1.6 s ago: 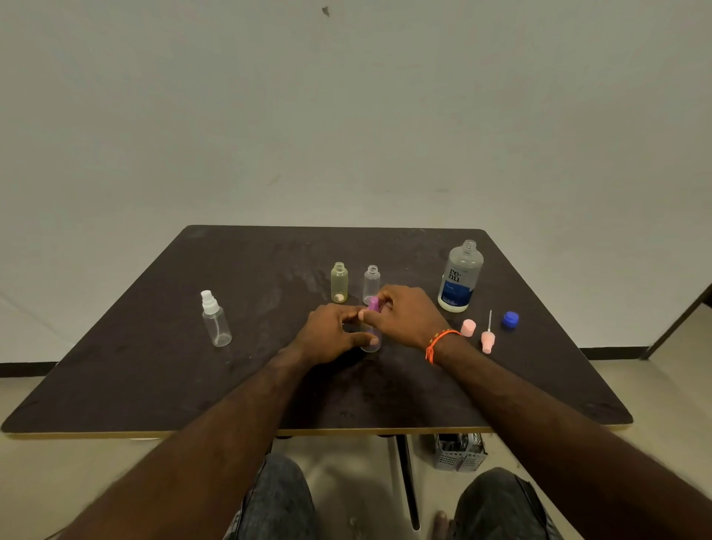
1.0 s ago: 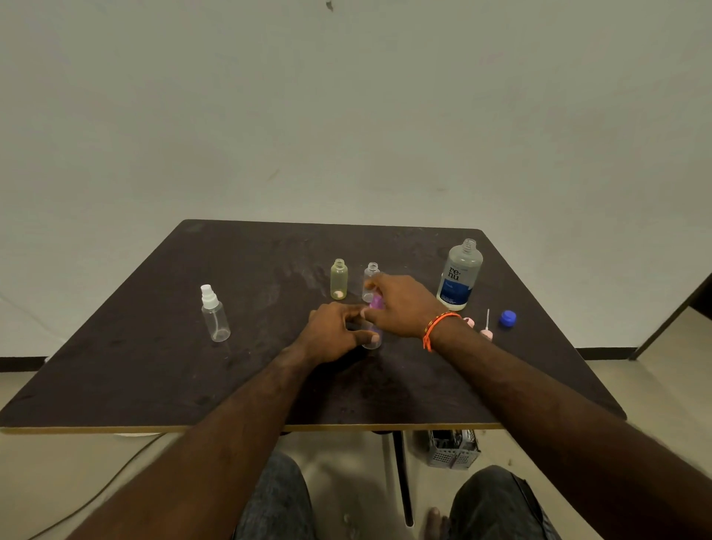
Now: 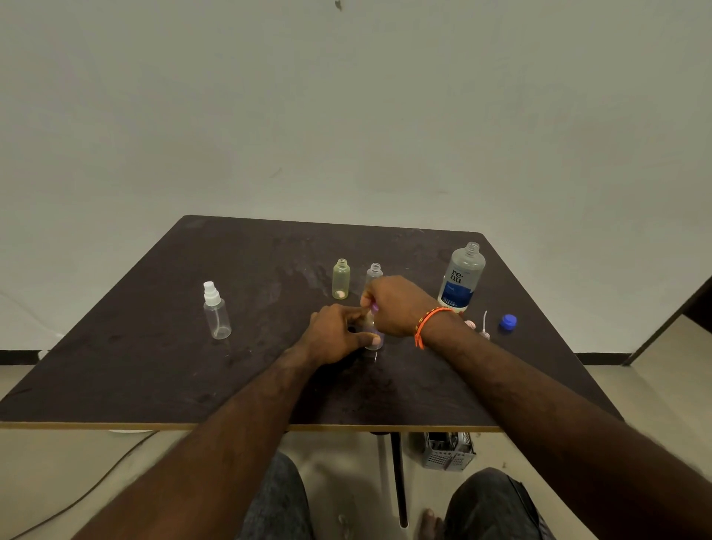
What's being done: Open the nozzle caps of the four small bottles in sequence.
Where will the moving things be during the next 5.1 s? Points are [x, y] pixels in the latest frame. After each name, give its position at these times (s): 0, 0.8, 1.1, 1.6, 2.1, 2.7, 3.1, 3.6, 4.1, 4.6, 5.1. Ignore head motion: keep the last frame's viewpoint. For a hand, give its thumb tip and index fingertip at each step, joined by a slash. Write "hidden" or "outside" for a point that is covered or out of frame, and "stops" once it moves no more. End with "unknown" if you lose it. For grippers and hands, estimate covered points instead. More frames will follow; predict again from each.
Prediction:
small bottle with purple label: [374, 335] [375, 334] [374, 333] [379, 327] [448, 325] [447, 329] [432, 326] [321, 289] [309, 277] stops
purple spray nozzle: [375, 307] [378, 302] [378, 301] [420, 264] [508, 315] [503, 344] [501, 341] [504, 347] stops
left hand: [381, 337]/[377, 327] [380, 338]/[373, 329] [378, 338]/[375, 326] [385, 336]/[379, 323] [452, 337]/[442, 318] [455, 343]/[442, 324] [437, 338]/[422, 315] [330, 299]/[313, 286] [315, 286]/[298, 273] [285, 273]/[271, 230] [221, 317]/[207, 291]
right hand: [375, 315]/[368, 307] [368, 310]/[371, 286] [371, 310]/[378, 307] [410, 269]/[414, 271] [508, 314]/[516, 322] [503, 343]/[511, 351] [488, 335]/[503, 318] [345, 328]/[343, 301] [324, 316]/[314, 289] [315, 319]/[310, 294] [249, 332]/[238, 297]

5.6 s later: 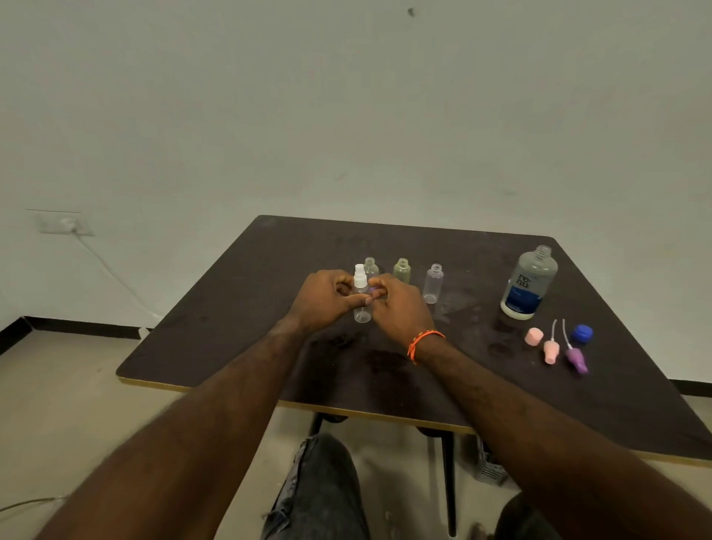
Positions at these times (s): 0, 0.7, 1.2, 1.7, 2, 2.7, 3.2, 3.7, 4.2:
small clear bottle: [362, 306] [444, 330] stops
white spray nozzle: [359, 276] [453, 300] [450, 303] [451, 301] [450, 301] [453, 296] [452, 294] [450, 305] [449, 297]
left hand: [370, 302]/[358, 296] [452, 330]/[446, 323] [452, 330]/[445, 323] [452, 327]/[444, 315] [449, 327]/[443, 320] [447, 326]/[442, 313] [447, 328]/[442, 322] stops
right hand: [371, 300]/[369, 288] [440, 304]/[457, 312] [459, 301]/[449, 296] [444, 304]/[448, 302] [445, 307]/[444, 293] [439, 300]/[457, 304] [437, 292]/[458, 294] [450, 312]/[437, 292] [446, 301]/[446, 298]

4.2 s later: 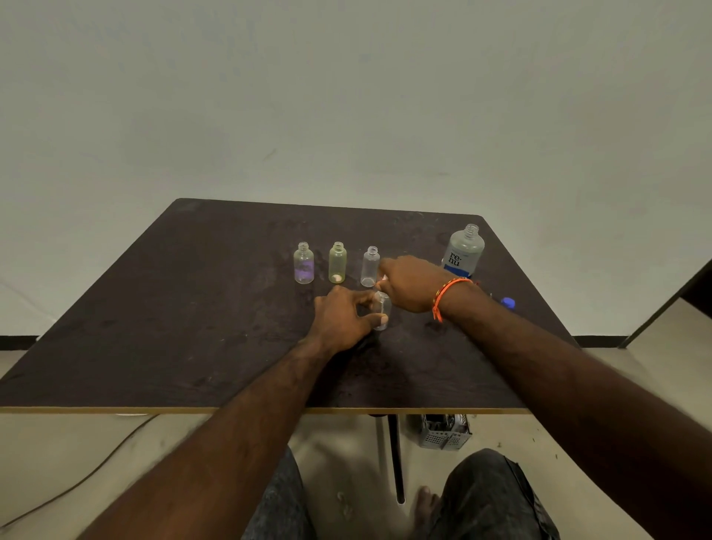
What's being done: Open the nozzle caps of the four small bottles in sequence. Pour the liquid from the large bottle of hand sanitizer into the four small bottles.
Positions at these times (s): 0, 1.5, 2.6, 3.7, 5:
small clear bottle: [380, 312] [419, 308] [412, 309] [400, 308] [324, 298]
white spray nozzle: [384, 281] [448, 314] [446, 319] [443, 327] [443, 327]
left hand: [383, 312]/[377, 307] [422, 310]/[412, 289] [415, 312]/[406, 295] [403, 312]/[394, 297] [344, 283]/[316, 247]
right hand: [381, 284]/[381, 281] [442, 313]/[461, 308] [437, 316]/[459, 310] [428, 307]/[460, 301] [388, 305]/[390, 291]

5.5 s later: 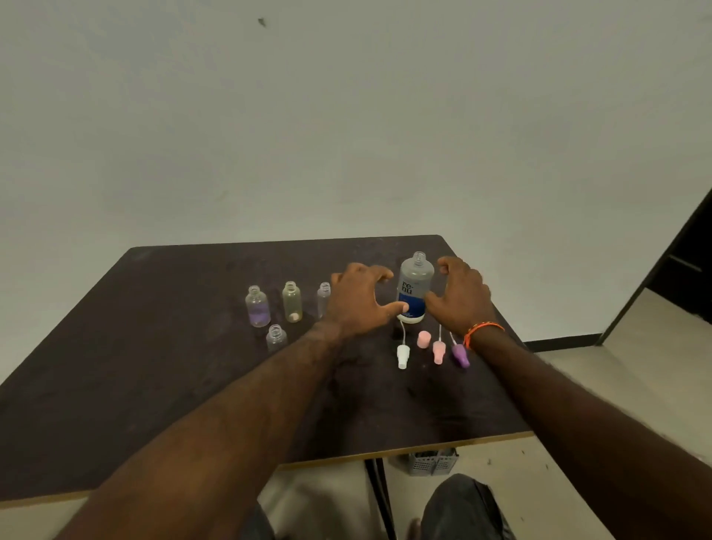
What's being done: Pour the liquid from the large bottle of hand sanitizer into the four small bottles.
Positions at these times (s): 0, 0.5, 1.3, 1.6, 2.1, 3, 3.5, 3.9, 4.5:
large sanitizer bottle with blue label: [414, 288] [414, 282] [349, 333] [351, 335] [348, 337] [317, 332] [320, 336] stops
left hand: [405, 302]/[391, 270] [417, 289]/[407, 259] [357, 343]/[336, 309] [355, 343]/[335, 302] [295, 359]/[275, 332] [288, 362]/[281, 326] [286, 366]/[283, 330] stops
right hand: [427, 298]/[440, 265] [414, 291]/[422, 262] [349, 340]/[354, 307] [353, 347]/[357, 306] [331, 343]/[358, 303] [313, 352]/[305, 304] [315, 356]/[304, 309] [319, 353]/[303, 308] [322, 353]/[306, 308]

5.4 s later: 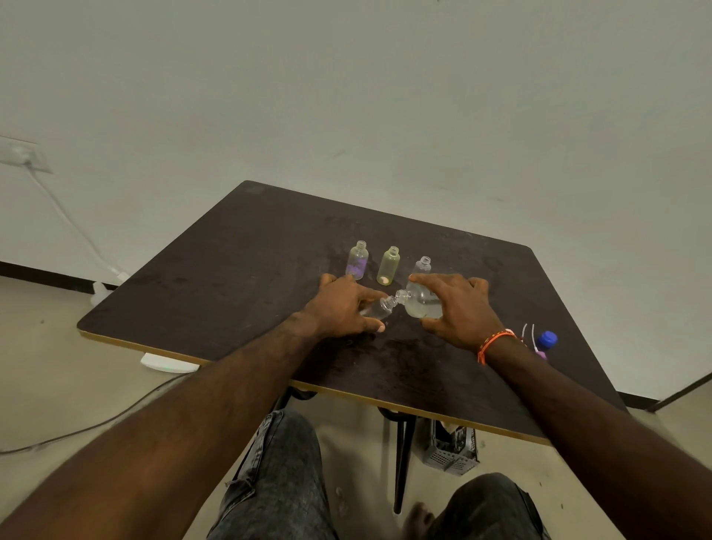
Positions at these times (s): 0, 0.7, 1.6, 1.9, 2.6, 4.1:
small clear bottle: [377, 308] [380, 308] [381, 297] [376, 297] [333, 273] [319, 255]
left hand: [385, 322]/[386, 290] [387, 322]/[386, 290] [394, 307]/[388, 284] [390, 310]/[382, 284] [342, 279]/[332, 271] [374, 270]/[365, 256]
right hand: [421, 317]/[414, 273] [423, 317]/[416, 274] [412, 311]/[428, 269] [412, 302]/[440, 269] stops

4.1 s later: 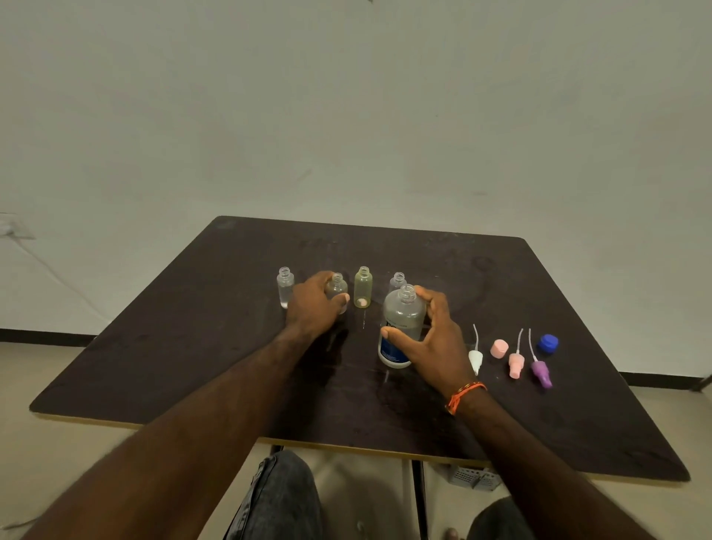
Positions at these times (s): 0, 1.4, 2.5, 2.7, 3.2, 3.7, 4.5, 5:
small bottle with purple label: [337, 292] [345, 334] stops
left hand: [344, 295]/[335, 281] [353, 343]/[348, 315] stops
right hand: [385, 331]/[414, 290] [392, 345]/[379, 300] stops

